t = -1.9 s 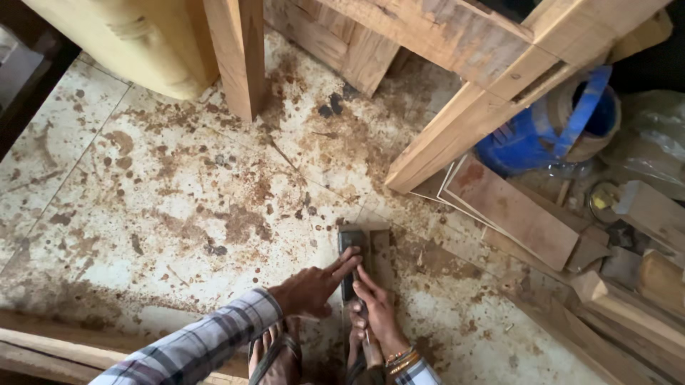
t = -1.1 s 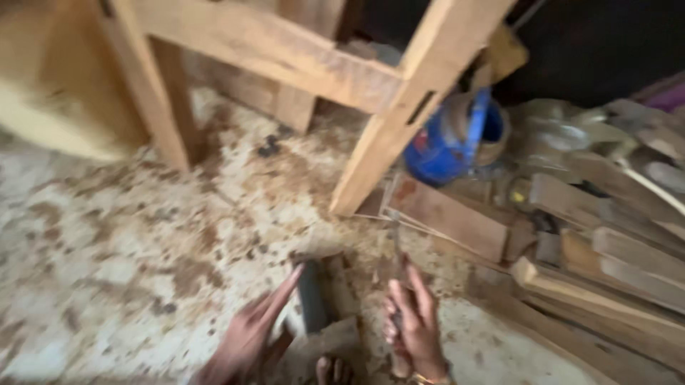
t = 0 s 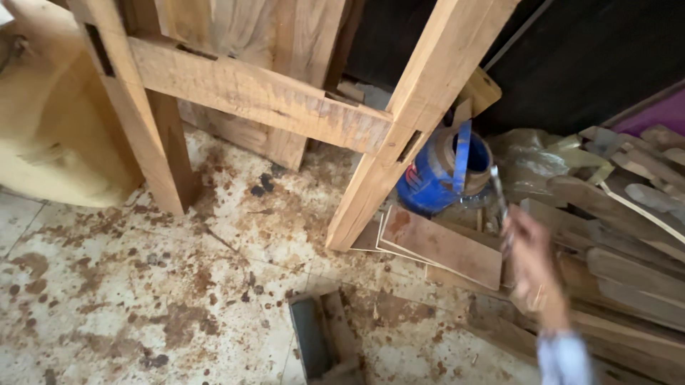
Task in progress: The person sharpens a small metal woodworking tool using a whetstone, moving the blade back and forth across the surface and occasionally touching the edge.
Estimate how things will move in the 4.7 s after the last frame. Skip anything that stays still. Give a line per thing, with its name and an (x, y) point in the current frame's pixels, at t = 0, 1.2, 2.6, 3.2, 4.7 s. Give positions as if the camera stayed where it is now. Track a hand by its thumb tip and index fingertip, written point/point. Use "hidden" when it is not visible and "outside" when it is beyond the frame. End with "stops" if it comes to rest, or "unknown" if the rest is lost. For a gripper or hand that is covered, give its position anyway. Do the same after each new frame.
small chisel with green collar and wooden handle: (505, 219) outside outside outside outside
left hand: (327, 349)/(320, 315) (298, 384)/(301, 374) (310, 375)/(306, 353) (308, 376)/(307, 342) (306, 369)/(302, 340)
right hand: (500, 223)/(499, 212) outside/(357, 373) outside outside outside/(357, 384)

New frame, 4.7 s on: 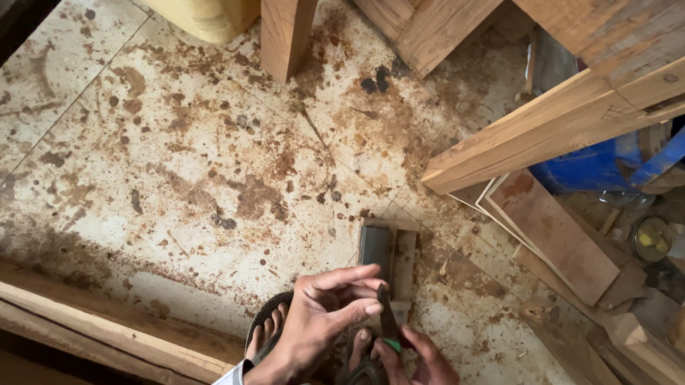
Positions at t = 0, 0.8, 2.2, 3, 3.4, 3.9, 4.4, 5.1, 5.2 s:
small chisel with green collar and wooden handle: (391, 335) (386, 346) (380, 343) (400, 299) (379, 275) (406, 294) (395, 307) (394, 302) (398, 300)
dark grey rectangular whetstone: (375, 257) (375, 257) (375, 257) (375, 257) (368, 263) (368, 271) (367, 272) (372, 260) (372, 260)
left hand: (370, 304)/(374, 273) (371, 304)/(376, 301) (363, 291)/(373, 291) (339, 286)/(339, 275) (329, 286)/(328, 275) (363, 276)/(347, 267) (357, 304)/(349, 269) (347, 299)/(349, 274) (348, 300)/(350, 275)
right hand: (385, 349)/(399, 331) (386, 359)/(390, 330) (384, 354)/(378, 330) (368, 293)/(394, 296) (352, 288)/(387, 276) (391, 299)/(393, 295) (372, 309)/(385, 291) (375, 302)/(389, 284) (378, 298)/(392, 281)

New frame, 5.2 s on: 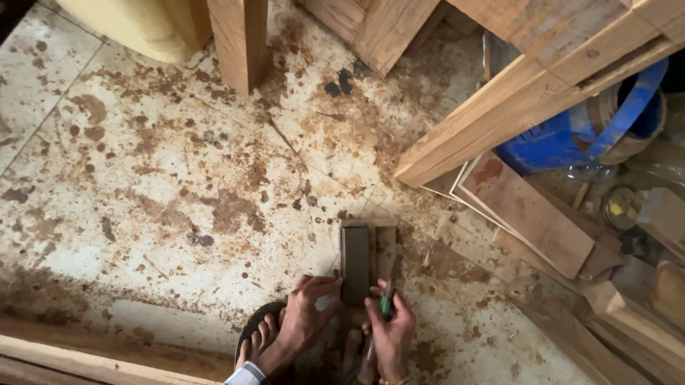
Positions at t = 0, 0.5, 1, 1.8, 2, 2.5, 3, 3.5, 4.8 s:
small chisel with green collar and wooden handle: (386, 301) (384, 352) (363, 347) (364, 351) (365, 353) (367, 351) (365, 344) (371, 324) (366, 356)
left hand: (337, 306)/(337, 281) (344, 309)/(350, 277) (336, 341)/(360, 311) (341, 342)/(359, 302) (344, 343)/(359, 300) (326, 339)/(359, 300) (327, 347)/(358, 300) (335, 315)/(368, 286) (322, 334)/(362, 285)
right hand: (367, 301)/(379, 282) (384, 343)/(386, 315) (363, 340)/(366, 320) (361, 334)/(365, 310) (363, 334)/(365, 310) (364, 333)/(366, 308) (364, 328)/(368, 306) (368, 311)/(370, 291) (366, 311)/(365, 290)

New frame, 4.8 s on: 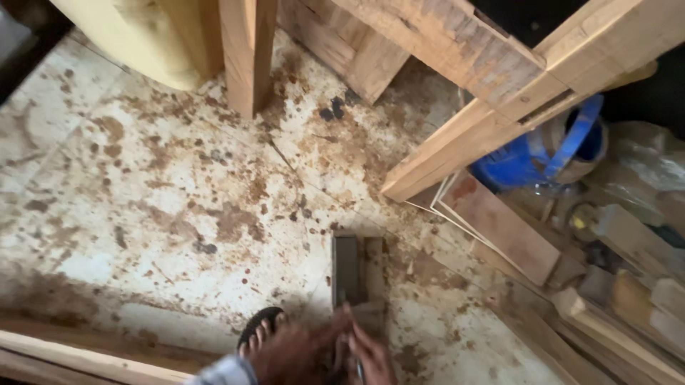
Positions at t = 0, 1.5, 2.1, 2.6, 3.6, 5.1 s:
small chisel with green collar and wooden handle: (356, 361) (349, 330) (355, 374) (350, 329) (351, 322) (357, 377)
left hand: (315, 343)/(350, 295) (312, 352)/(343, 288) (330, 371)/(348, 282) (319, 349)/(343, 284) (309, 343)/(346, 284) (320, 359)/(349, 307)
right hand: (355, 319)/(354, 301) (344, 317)/(342, 300) (345, 341)/(343, 323) (344, 317)/(344, 300) (347, 313)/(349, 296) (348, 339)/(348, 320)

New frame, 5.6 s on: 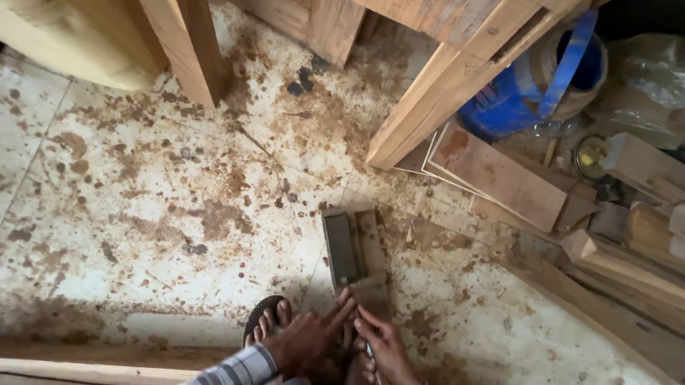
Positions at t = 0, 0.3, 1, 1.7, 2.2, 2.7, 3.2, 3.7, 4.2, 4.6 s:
small chisel with green collar and wooden handle: (365, 342) (360, 289) (361, 339) (367, 292) (364, 326) (351, 348) (354, 344) (354, 341) (373, 320) (381, 331)
left hand: (334, 356)/(352, 288) (319, 308)/(345, 242) (327, 339)/(347, 281) (343, 257)/(346, 240) (337, 299)/(348, 300) (316, 326)/(348, 321) (324, 319)/(340, 316) (327, 318)/(344, 316) (333, 294)/(349, 286) (357, 298)/(358, 290)
right hand: (357, 317)/(357, 297) (352, 274)/(355, 256) (350, 308)/(349, 291) (363, 301)/(361, 270) (380, 330)/(378, 311) (376, 342)/(375, 329) (380, 340)/(384, 332) (382, 335)/(384, 331) (378, 340)/(383, 313) (372, 334)/(375, 306)

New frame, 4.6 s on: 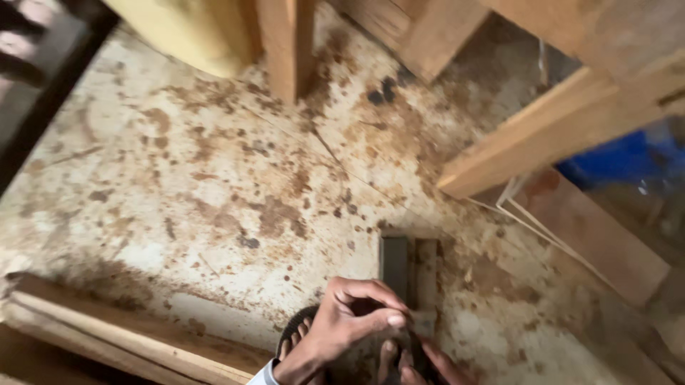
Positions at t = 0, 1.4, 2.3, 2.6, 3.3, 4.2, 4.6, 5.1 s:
small chisel with green collar and wooden handle: (415, 355) hidden (412, 328) (414, 331) (413, 329) (432, 296) (430, 281) (435, 277)
left hand: (399, 319)/(402, 311) (355, 279)/(344, 271) (388, 300)/(397, 296) (389, 302)/(398, 294) (386, 300)/(392, 285) (357, 274)/(358, 260) (382, 287)/(388, 247) (390, 296)/(388, 248)
right hand: (402, 352)/(409, 323) (323, 273)/(322, 253) (408, 343)/(408, 330) (411, 351)/(412, 330) (411, 336)/(412, 324) (422, 296)/(420, 276) (420, 286)/(413, 265) (432, 282)/(420, 257)

